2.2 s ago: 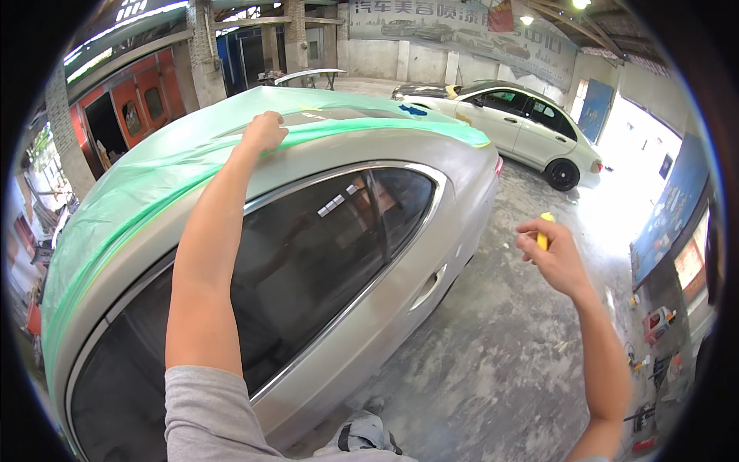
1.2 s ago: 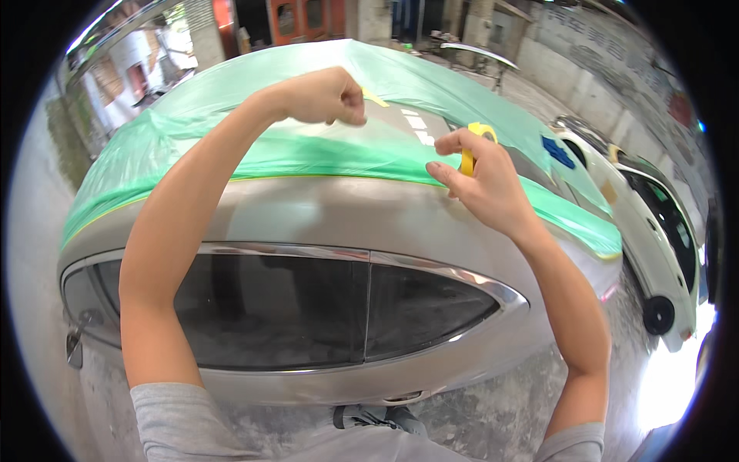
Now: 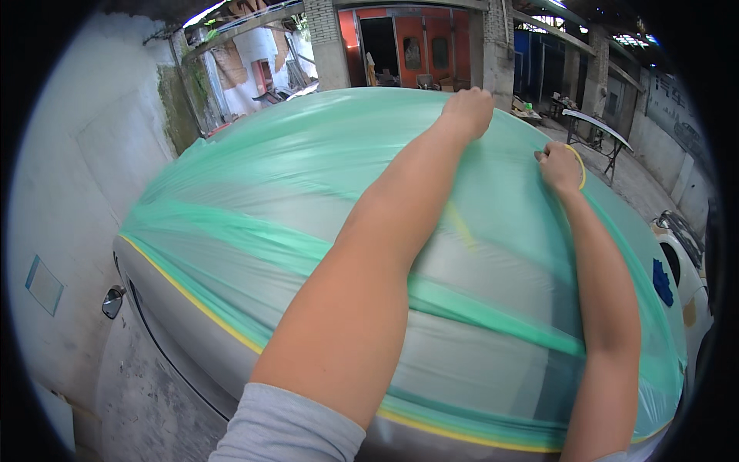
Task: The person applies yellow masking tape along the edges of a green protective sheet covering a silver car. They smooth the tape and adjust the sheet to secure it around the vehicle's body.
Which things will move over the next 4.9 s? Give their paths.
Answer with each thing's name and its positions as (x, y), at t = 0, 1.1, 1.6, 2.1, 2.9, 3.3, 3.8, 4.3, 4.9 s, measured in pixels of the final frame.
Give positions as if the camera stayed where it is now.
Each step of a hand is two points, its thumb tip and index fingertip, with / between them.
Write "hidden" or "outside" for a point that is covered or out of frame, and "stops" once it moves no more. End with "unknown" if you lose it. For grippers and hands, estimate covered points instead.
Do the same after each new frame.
yellow masking tape roll: (570, 169) hidden hidden hidden hidden (691, 353) (694, 311) (675, 269) (647, 257)
green plastic sheet: (462, 243) (578, 321) (650, 368) (645, 340) (662, 368) (670, 365) (661, 357) (652, 317) (655, 293)
blue cloth: (662, 282) (662, 282) (662, 282) (662, 282) (662, 282) (662, 282) (662, 282) (662, 282) (647, 279)
left hand: (478, 116)/(479, 108) (620, 298)/(610, 251) (659, 405)/(664, 377) (669, 366)/(672, 351) (695, 320)/(694, 315) (698, 312)/(699, 308) (681, 288)/(679, 286) (666, 258)/(664, 258) (680, 256)/(679, 258)

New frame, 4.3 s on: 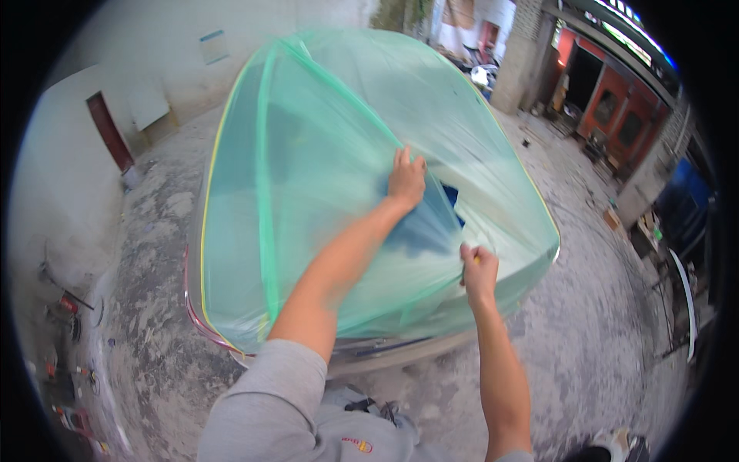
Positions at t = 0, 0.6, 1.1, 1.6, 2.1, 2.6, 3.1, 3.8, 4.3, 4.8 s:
yellow masking tape roll: (476, 263) (448, 197) (554, 144) (477, 123) (491, 184) (506, 173) (546, 244) (529, 268) (536, 302) (507, 322)
green plastic sheet: (341, 185) (379, 173) (380, 187) (396, 210) (406, 197) (429, 210) (434, 192) (370, 183) stops
blue cloth: (425, 217) (426, 222) (534, 170) (422, 146) (394, 207) stops
left hand: (422, 167)/(420, 165) (425, 161)/(421, 161) (466, 166)/(463, 163) (487, 167)/(486, 166) (493, 199)/(492, 198) (489, 269)/(483, 261) (513, 273)/(508, 272) (515, 256)/(509, 258) (480, 252)/(470, 239) (511, 288)/(496, 252)
right hand: (462, 246)/(462, 265) (415, 215)/(428, 200) (536, 141)/(540, 152) (472, 102)/(464, 106) (471, 175)/(480, 180) (482, 168)/(487, 168) (527, 258)/(529, 236) (525, 278)/(525, 255) (527, 301)/(522, 303) (508, 304)/(503, 307)

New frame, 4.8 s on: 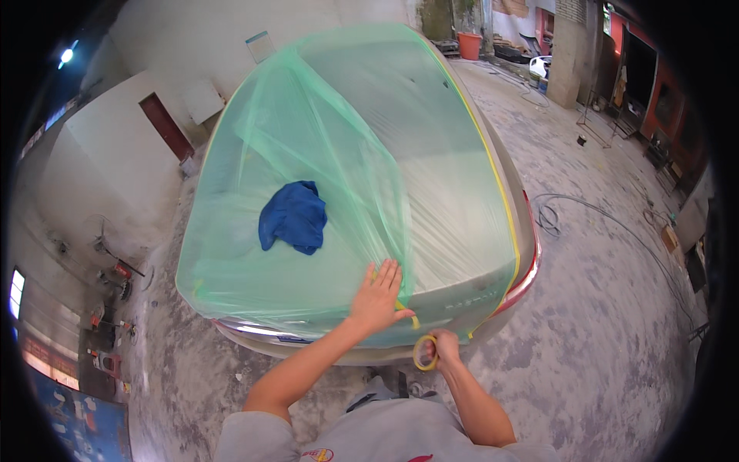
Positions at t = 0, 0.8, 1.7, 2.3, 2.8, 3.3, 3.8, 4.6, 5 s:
yellow masking tape roll: (426, 352) (396, 195) (419, 121) (425, 136) (432, 157) (429, 352) (278, 416) (269, 352) (276, 354)
left hand: (412, 315)/(396, 268) (378, 181)/(375, 187) (366, 118)/(348, 109) (412, 144)/(396, 125) (410, 153)/(396, 135) (368, 359)/(357, 345) (274, 414)/(278, 411) (234, 300)/(228, 296) (272, 331)/(272, 337)
right hand: (432, 332)/(427, 334) (392, 200)/(388, 180) (407, 129)/(405, 125) (403, 112)/(408, 112) (432, 138)/(431, 137) (432, 342)/(425, 331) (278, 419)/(269, 404) (264, 327)/(265, 336) (281, 333)/(275, 338)

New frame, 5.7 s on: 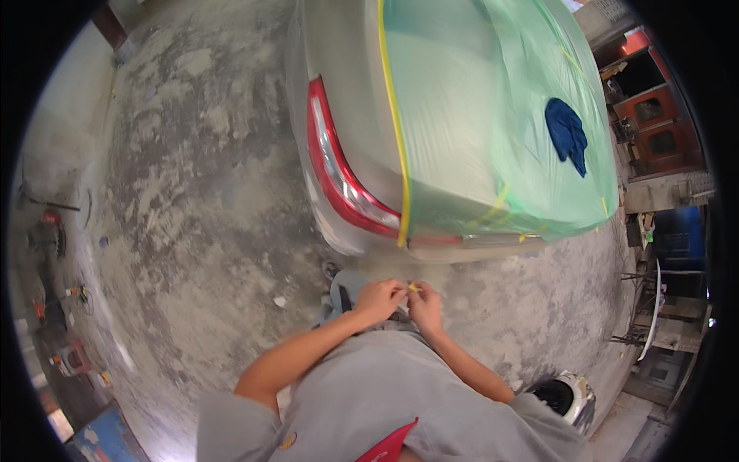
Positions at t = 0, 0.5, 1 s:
yellow masking tape roll: (413, 290) (238, 172) outside
left hand: (403, 292)/(398, 293) (212, 230)/(217, 236) (188, 141)/(190, 145)
right hand: (409, 292)/(406, 287) (229, 171)/(234, 167) outside

